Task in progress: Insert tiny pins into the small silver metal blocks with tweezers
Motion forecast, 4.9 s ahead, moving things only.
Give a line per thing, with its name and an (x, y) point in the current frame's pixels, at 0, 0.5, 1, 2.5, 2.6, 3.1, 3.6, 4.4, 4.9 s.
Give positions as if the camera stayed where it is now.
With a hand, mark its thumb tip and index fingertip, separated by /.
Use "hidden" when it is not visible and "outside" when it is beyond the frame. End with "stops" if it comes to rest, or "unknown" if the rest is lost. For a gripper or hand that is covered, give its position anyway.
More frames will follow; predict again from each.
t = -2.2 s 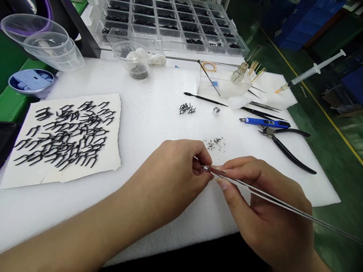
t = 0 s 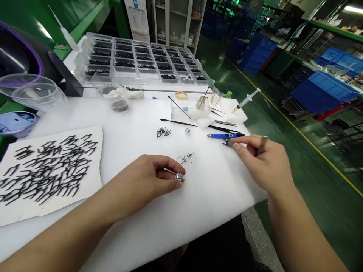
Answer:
long metal tweezers: (250, 141) (182, 127) (203, 145) (193, 129) (194, 129) (137, 208) (150, 183) (162, 150) (172, 147)
small silver metal block: (179, 177) (166, 150) (158, 145) (155, 144) (144, 135) (118, 121) (121, 122) stops
small silver metal block: (188, 132) (186, 132) (166, 138) (186, 132) (187, 133) (177, 137) (177, 137) hidden hidden
left hand: (183, 180)/(183, 176) (176, 154)/(171, 148) (168, 152)/(162, 142) (164, 146)/(160, 139) (156, 139)/(150, 131) (131, 122)/(125, 114) (134, 124)/(128, 115) stops
right hand: (235, 147)/(229, 144) (187, 132)/(183, 136) (175, 143)/(168, 134) (189, 136)/(188, 137) (191, 136)/(190, 138) (142, 187)/(126, 185) (157, 166)/(145, 166) (157, 152)/(155, 151) (174, 145)/(160, 146)

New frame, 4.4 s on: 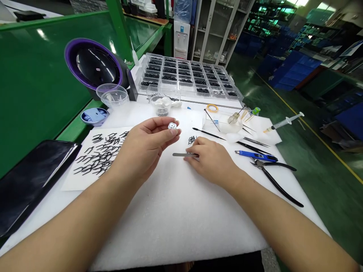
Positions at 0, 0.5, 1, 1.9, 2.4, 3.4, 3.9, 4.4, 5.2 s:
long metal tweezers: (192, 156) (201, 155) (197, 152) (218, 149) (221, 152) (221, 156) (218, 162) (209, 158) (207, 157)
small silver metal block: (172, 126) (172, 127) (173, 128) (191, 148) (195, 154) (196, 157) (195, 157) (192, 158) (191, 160)
black U-shaped plastic piece: hidden hidden hidden (200, 142) (201, 153) (200, 157) (199, 158) hidden hidden
left hand: (182, 130)/(177, 122) (182, 131)/(176, 123) (183, 132)/(177, 124) (200, 155)/(194, 146) (198, 161)/(197, 153) (200, 162)/(199, 155) (200, 160)/(200, 156) (195, 159)/(197, 158) (191, 162)/(196, 163)
right hand: (188, 156)/(185, 155) (204, 153)/(191, 151) (197, 154)/(193, 158) (210, 153)/(204, 155) (208, 158)/(203, 158) (205, 162)/(200, 162) (205, 164)/(200, 162) (201, 164)/(198, 166) (198, 164)/(196, 167)

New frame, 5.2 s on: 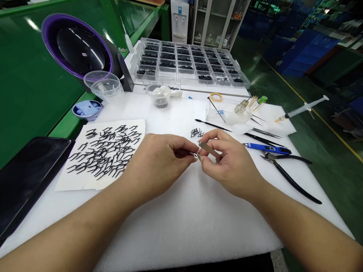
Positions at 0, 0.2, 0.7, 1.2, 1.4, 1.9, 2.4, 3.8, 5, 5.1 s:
long metal tweezers: (212, 151) (212, 151) (211, 152) (210, 151) (210, 152) (208, 152) (208, 153) (218, 133) (259, 124) (258, 123)
black U-shaped plastic piece: hidden hidden hidden hidden hidden hidden hidden (202, 139) (155, 118) (111, 120)
left hand: (194, 157)/(199, 158) (195, 157)/(200, 158) (194, 157)/(202, 153) (192, 157)/(201, 152) (192, 157)/(202, 152) (194, 156)/(201, 152) (196, 155)/(200, 151) (207, 146)/(203, 155) (146, 125)/(148, 131) (107, 127)/(109, 138)
right hand: (202, 160)/(200, 162) (203, 159)/(202, 162) (203, 159)/(201, 162) (203, 159)/(202, 163) (204, 159)/(202, 164) (204, 159)/(203, 163) (204, 157)/(201, 159) (203, 140)/(204, 151) (239, 119)/(218, 127) (246, 112)/(223, 124)

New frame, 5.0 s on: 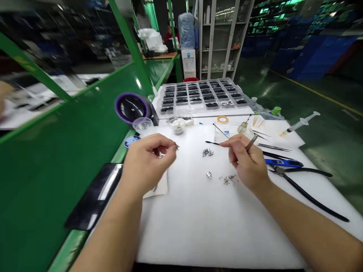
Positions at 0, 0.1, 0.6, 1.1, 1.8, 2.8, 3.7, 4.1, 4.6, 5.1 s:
long metal tweezers: (250, 144) (250, 143) (252, 136) (257, 141) (235, 145) (236, 144) (239, 160) stops
black U-shaped plastic piece: (176, 147) (152, 150) (128, 192) (131, 192) (135, 191) stops
left hand: (171, 152)/(172, 156) (150, 155)/(151, 161) (128, 193)/(128, 202) (126, 186)/(125, 191) (208, 177)/(211, 172) (209, 174)/(211, 173) (208, 178)/(212, 178) stops
right hand: (233, 141)/(220, 148) (239, 136)/(225, 144) (243, 133)/(228, 142) (256, 125)/(238, 142) (227, 147)/(225, 148) (233, 149)/(236, 153) (230, 172)/(225, 171) (232, 171)/(226, 171) (230, 170)/(226, 171) (229, 170)/(225, 170)

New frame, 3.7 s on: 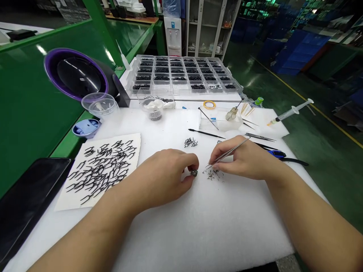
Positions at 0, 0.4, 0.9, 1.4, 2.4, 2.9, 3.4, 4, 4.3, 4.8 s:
long metal tweezers: (227, 153) (227, 153) (227, 151) (227, 151) (227, 150) (234, 150) (232, 152) (230, 153) (231, 160) (235, 172)
small silver metal block: (194, 173) (194, 173) (194, 172) (194, 173) (194, 171) (193, 160) (193, 161) (193, 161) (193, 159) (193, 155)
left hand: (189, 175)/(194, 174) (189, 175)/(194, 175) (191, 175)/(194, 175) (189, 176)/(194, 175) (192, 174)/(195, 174) (193, 163)/(197, 165) (194, 165)/(197, 166) (192, 165)/(196, 166) (195, 162)/(199, 162) (195, 156)/(197, 153)
right hand: (215, 167)/(210, 166) (217, 166)/(211, 166) (216, 165)/(211, 165) (214, 165)/(210, 165) (213, 164)/(210, 165) (204, 160)/(202, 159) (203, 162)/(201, 161) (203, 162)/(201, 162) (203, 164)/(200, 163) (203, 167)/(199, 168)

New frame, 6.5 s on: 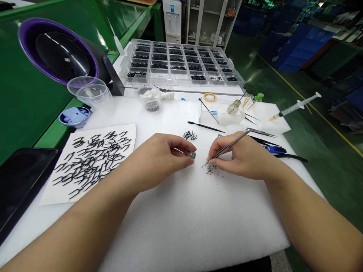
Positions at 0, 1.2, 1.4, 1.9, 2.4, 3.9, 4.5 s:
long metal tweezers: (227, 147) (229, 152) (238, 161) (241, 170) (232, 144) (247, 142) (245, 145)
left hand: (194, 160)/(194, 155) (197, 161)/(196, 160) (197, 162)/(197, 159) (195, 159)/(197, 158) (192, 155)/(192, 152) (199, 157)/(196, 153) (202, 162)/(198, 159)
right hand: (215, 161)/(212, 163) (205, 159)/(204, 159) (206, 161)/(204, 163) (208, 165)/(203, 170) (215, 161)/(213, 161) (210, 155)/(213, 155) (205, 156)/(209, 158)

